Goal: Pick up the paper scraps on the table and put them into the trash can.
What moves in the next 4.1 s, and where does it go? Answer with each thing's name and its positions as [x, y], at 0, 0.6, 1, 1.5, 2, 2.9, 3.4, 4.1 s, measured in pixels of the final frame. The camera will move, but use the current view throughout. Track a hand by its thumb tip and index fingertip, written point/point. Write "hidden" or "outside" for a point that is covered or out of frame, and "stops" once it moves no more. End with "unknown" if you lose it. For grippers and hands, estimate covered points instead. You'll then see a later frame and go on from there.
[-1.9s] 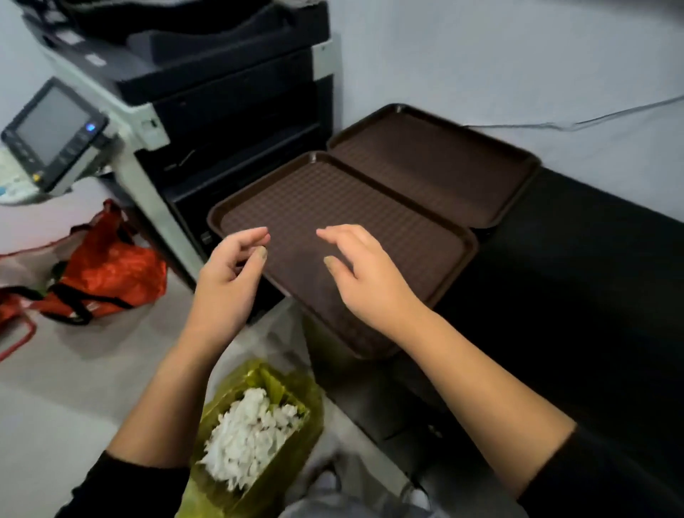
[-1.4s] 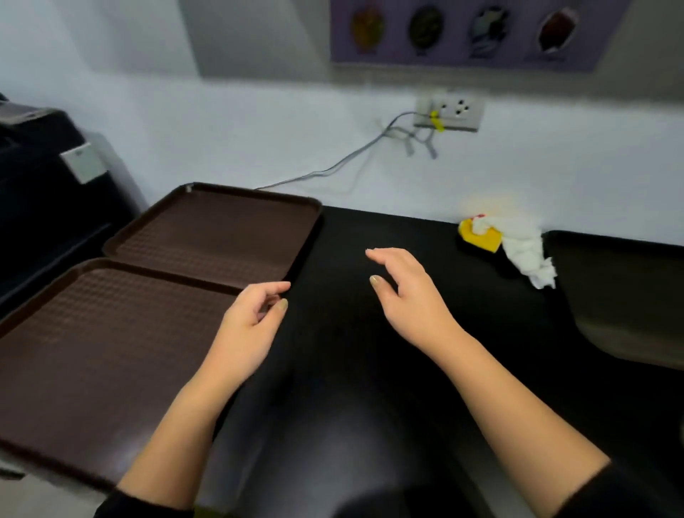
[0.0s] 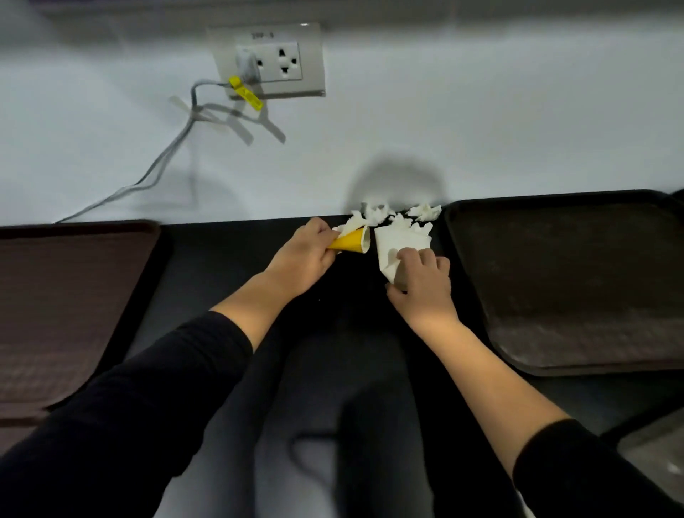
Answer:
crushed yellow paper cup: [351, 241] [151, 331] outside outside outside outside stops
crushed white paper cup: [400, 249] [215, 348] outside outside outside outside outside outside
left hand: [333, 249]/[338, 237] [119, 373]/[142, 360] outside outside outside outside outside outside
right hand: [390, 280]/[399, 253] [228, 399]/[226, 355] outside unknown

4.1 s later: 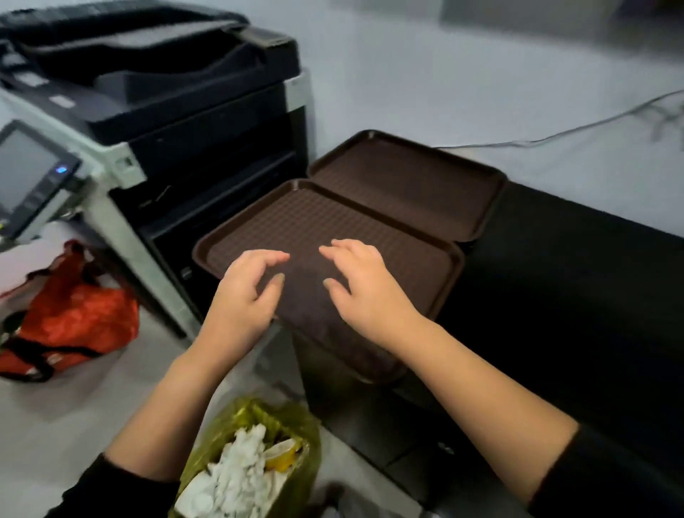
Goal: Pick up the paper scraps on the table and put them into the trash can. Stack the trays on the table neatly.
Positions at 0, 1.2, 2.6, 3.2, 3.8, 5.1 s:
wad of white paper scraps: hidden outside [524, 243] [122, 365] [156, 484] hidden
wad of white paper scraps: hidden outside [563, 243] [178, 341] [208, 430] hidden
left hand: [281, 276]/[291, 255] outside [487, 258]/[489, 239] [170, 359]/[159, 337] [181, 484]/[181, 466] [166, 372]/[168, 358]
right hand: [325, 277]/[318, 241] outside [515, 243]/[492, 242] [187, 345]/[185, 332] [228, 449]/[230, 420] [171, 347]/[170, 327]

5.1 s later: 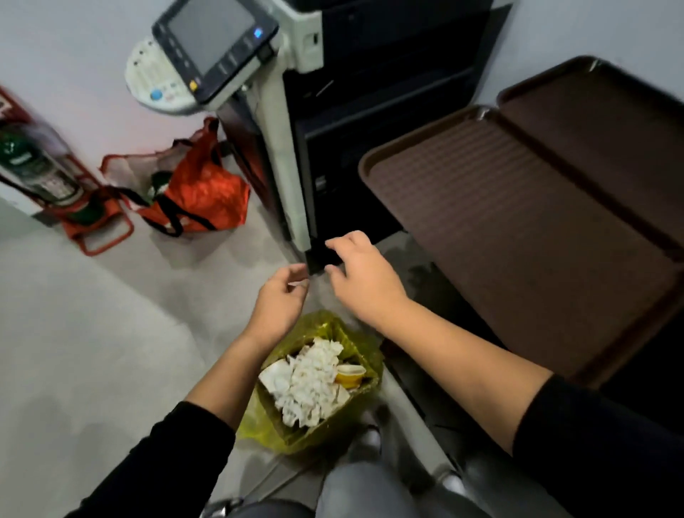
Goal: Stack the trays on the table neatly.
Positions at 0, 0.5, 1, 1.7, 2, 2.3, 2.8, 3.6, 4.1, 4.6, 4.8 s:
brown plastic tray: [529, 235] [542, 247] [480, 247] outside outside outside outside outside stops
brown plastic tray: [609, 144] [609, 144] [609, 144] [609, 144] [609, 144] [609, 144] [609, 144] [609, 144] [600, 155] [538, 146] [542, 141]
left hand: [306, 281]/[307, 267] [450, 239]/[429, 247] [366, 192]/[370, 191] [606, 151]/[610, 171] outside outside outside [657, 225]/[617, 212] [602, 178]/[590, 182] [516, 111]/[502, 123] [526, 80]/[541, 99]
right hand: [328, 263]/[326, 241] [519, 224]/[513, 194] [579, 208]/[585, 182] outside outside outside outside outside outside outside outside

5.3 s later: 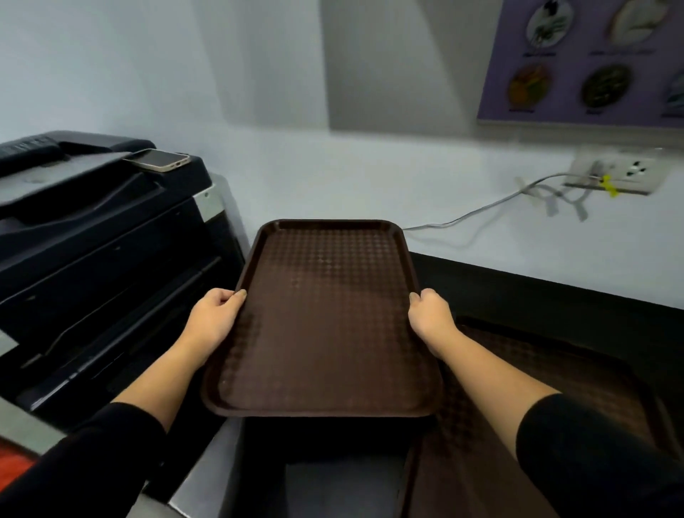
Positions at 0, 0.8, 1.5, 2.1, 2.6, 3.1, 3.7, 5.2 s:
brown plastic tray: [324, 317] [510, 475] outside [542, 510] [535, 502] stops
left hand: [244, 288]/[243, 300] [386, 373]/[390, 384] [418, 421]/[411, 412] [422, 409]/[412, 413] [422, 413]/[411, 405] [450, 426]/[439, 389] [576, 468]/[573, 434] [588, 447]/[593, 453]
right hand: [415, 290]/[414, 305] [647, 454]/[643, 479] outside outside outside outside outside outside

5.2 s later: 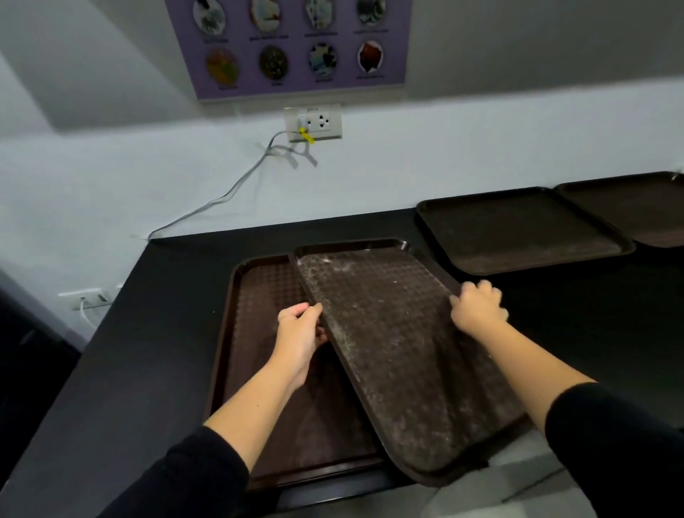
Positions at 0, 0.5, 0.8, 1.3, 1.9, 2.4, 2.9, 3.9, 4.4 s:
dusty speckled dark brown tray: [406, 352] [377, 345] [303, 349] [295, 364] [313, 356] [314, 355] [314, 358] [328, 352] [328, 352]
dark brown plastic tray: [520, 229] [520, 229] [520, 229] [520, 229] [520, 229] [520, 229] [520, 229] [518, 229] [415, 220]
left hand: [322, 306]/[332, 310] [301, 308]/[280, 288] [218, 324]/[214, 307] [208, 342]/[202, 329] [225, 338]/[218, 324] [227, 336]/[217, 319] [247, 332]/[231, 308] [340, 278]/[342, 268] [330, 215]/[352, 241]
right hand: [453, 296]/[465, 291] [452, 317]/[464, 312] [391, 306]/[400, 299] [383, 327]/[391, 312] [396, 324]/[402, 308] [389, 322]/[398, 315] [393, 312]/[399, 313] [444, 259]/[443, 255] [351, 234]/[357, 234]

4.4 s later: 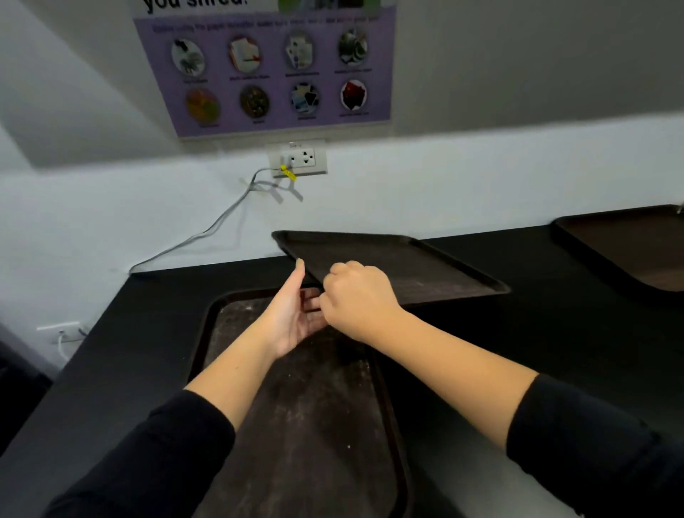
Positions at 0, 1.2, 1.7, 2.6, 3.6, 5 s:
dark brown plastic tray: [395, 267] [353, 325] [287, 394] [273, 416] [316, 455] [299, 392]
left hand: [304, 261]/[330, 287] [261, 288]/[249, 291] [196, 360]/[215, 369] [180, 396]/[184, 382] [208, 369]/[199, 340] [173, 395]/[162, 406]
right hand: [323, 284]/[331, 282] [434, 309]/[432, 302] [383, 330]/[382, 341] [374, 373]/[382, 349] [393, 363]/[371, 329] [426, 361]/[443, 370]

